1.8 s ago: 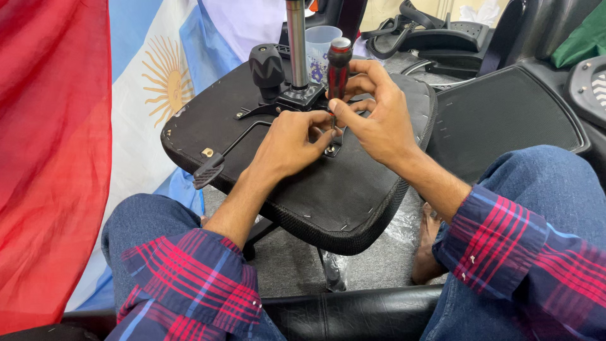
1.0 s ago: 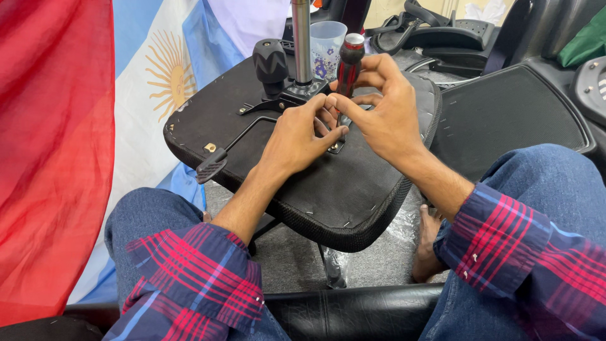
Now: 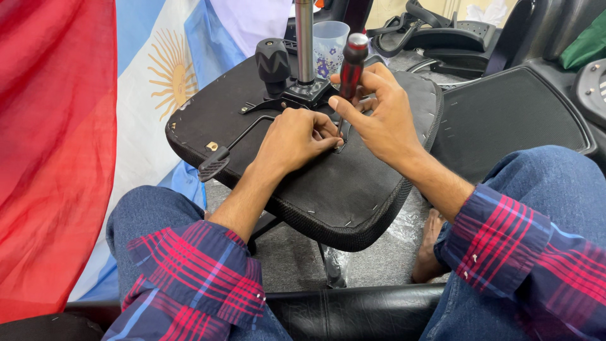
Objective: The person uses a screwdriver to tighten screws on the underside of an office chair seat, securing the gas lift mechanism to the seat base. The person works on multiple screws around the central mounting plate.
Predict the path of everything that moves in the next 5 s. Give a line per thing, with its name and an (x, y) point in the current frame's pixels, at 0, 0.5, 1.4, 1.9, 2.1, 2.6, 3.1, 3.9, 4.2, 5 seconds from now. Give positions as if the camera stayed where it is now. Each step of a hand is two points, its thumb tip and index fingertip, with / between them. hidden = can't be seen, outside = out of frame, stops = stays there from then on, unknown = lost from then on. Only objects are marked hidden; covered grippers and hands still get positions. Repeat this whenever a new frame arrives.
red and black screwdriver: (350, 78) (343, 79) (334, 85) (356, 87) (357, 79) (360, 78) (351, 76) (352, 73) (347, 77) (322, 81)
left hand: (340, 144)/(334, 140) (342, 137)/(336, 130) (344, 140)/(326, 136) (347, 141)/(333, 142) (346, 140)/(329, 139) (347, 139)/(339, 134) (347, 123)/(345, 113) (345, 115)/(339, 109) (342, 121)/(331, 93) (343, 94)/(327, 93)
right hand: (333, 103)/(334, 80) (337, 102)/(348, 76) (328, 106)/(341, 81) (332, 101)/(336, 79) (339, 94)/(338, 71) (348, 90)/(343, 59) (357, 87)/(343, 67) (342, 91)/(338, 69) (334, 97)/(346, 66) (329, 128)/(336, 110)

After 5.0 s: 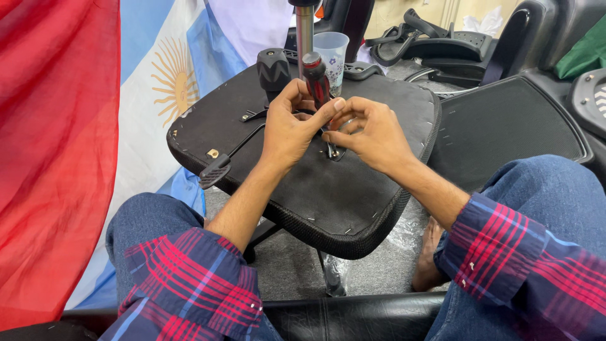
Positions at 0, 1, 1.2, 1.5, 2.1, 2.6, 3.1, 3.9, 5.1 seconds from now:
red and black screwdriver: (319, 91) (329, 84) (322, 87) (328, 84) (325, 89) (325, 89) (336, 85) (355, 90) (330, 86)
left hand: (339, 104)/(324, 103) (336, 102)/(337, 80) (337, 101)/(340, 81) (338, 100)/(341, 81) (339, 102)/(340, 84) (340, 104)/(341, 84) (340, 103)/(343, 87) stops
right hand: (326, 136)/(333, 119) (333, 129)/(329, 117) (328, 130)/(325, 120) (329, 128)/(328, 118) (330, 132)/(327, 124) (330, 133)/(329, 122) (333, 128)/(331, 119) (339, 131)/(330, 113) (334, 121)/(328, 112)

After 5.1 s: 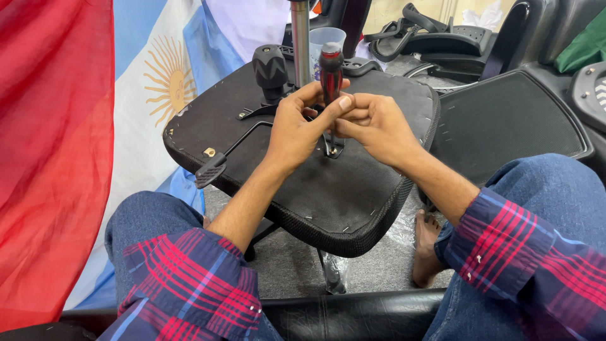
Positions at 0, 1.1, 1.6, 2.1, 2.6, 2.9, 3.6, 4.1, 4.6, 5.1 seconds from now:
red and black screwdriver: (330, 83) (324, 84) (306, 101) (331, 78) (341, 77) (339, 83) (329, 86) (345, 83) stops
left hand: (345, 103)/(346, 88) (339, 97)/(344, 86) (342, 101)/(348, 96) (336, 98)/(335, 85) (338, 103)/(334, 81) (347, 111)/(335, 92) (346, 102)/(325, 96) (340, 106)/(331, 81) (347, 114)/(334, 91) (346, 116)/(331, 93)
right hand: (334, 119)/(328, 110) (330, 124)/(326, 121) (326, 134)/(324, 123) (329, 127)/(324, 118) (335, 118)/(334, 110) (335, 124)/(339, 120) (344, 107)/(339, 89) (346, 91)/(353, 66) (344, 91)/(354, 60) (349, 92)/(353, 66)

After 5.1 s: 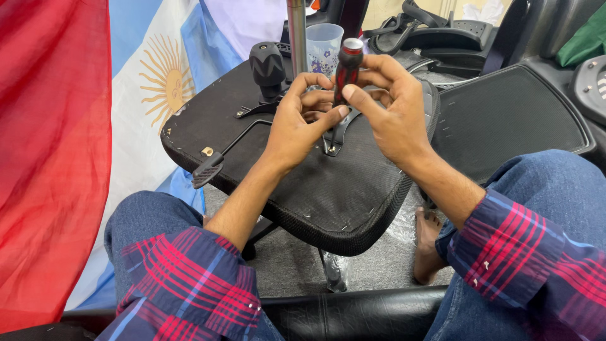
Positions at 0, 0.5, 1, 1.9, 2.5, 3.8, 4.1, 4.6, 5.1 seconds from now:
red and black screwdriver: (346, 81) (342, 78) (340, 78) (337, 88) (367, 90) (365, 88) (357, 79) (354, 87) (366, 87)
left hand: (345, 113)/(330, 90) (342, 114)/(322, 94) (342, 115)/(321, 99) (348, 126)/(335, 109) (344, 143)/(339, 136) (330, 150)/(330, 143) (332, 151)/(330, 143) (334, 149)/(330, 145) (330, 149)/(334, 143)
right hand: (348, 89)/(351, 62) (343, 90)/(347, 60) (343, 91)/(342, 64) (333, 109)/(338, 76) (344, 93)/(352, 80) (345, 92)/(355, 82) (346, 93)/(361, 63) (335, 101)/(347, 75) (357, 99)/(388, 31)

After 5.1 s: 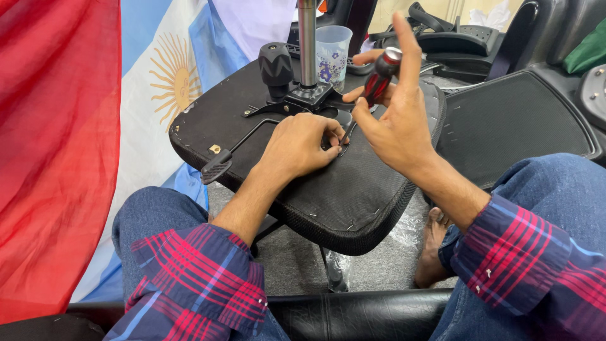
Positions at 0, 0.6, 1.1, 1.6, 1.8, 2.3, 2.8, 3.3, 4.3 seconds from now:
red and black screwdriver: (375, 87) (379, 85) (376, 88) (373, 89) (367, 87) (359, 80) (360, 82) (364, 80) (374, 95)
left hand: (335, 149)/(340, 142) (333, 147)/(338, 141) (334, 147)/(339, 141) (340, 148)/(336, 145) (344, 149)/(337, 143) (337, 145)/(340, 136) (345, 148)/(336, 145) stops
right hand: (364, 99)/(399, 31) (375, 84)/(387, 34) (353, 90)/(366, 80) (349, 92)/(353, 77) (350, 93)/(351, 85) (357, 93)/(361, 68) (343, 105)/(356, 80) (354, 95)/(347, 73) (343, 95)/(358, 70)

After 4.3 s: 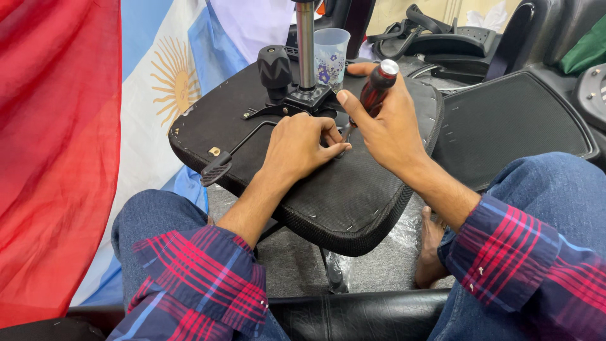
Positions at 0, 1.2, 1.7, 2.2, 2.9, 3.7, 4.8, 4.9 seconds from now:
red and black screwdriver: (372, 96) (353, 81) (348, 85) (367, 91) (360, 92) (359, 90) (354, 86) (350, 85)
left hand: (348, 147)/(334, 145) (342, 144)/(341, 138) (345, 142)/(328, 143) (350, 140)/(341, 138) (352, 141)/(332, 136) (350, 137)/(336, 132) (348, 136)/(338, 123) (348, 135)/(337, 123)
right hand: (341, 96)/(356, 72) (342, 102)/(354, 65) (334, 102)/(345, 75) (338, 96)/(349, 71) (334, 106)/(358, 77) stops

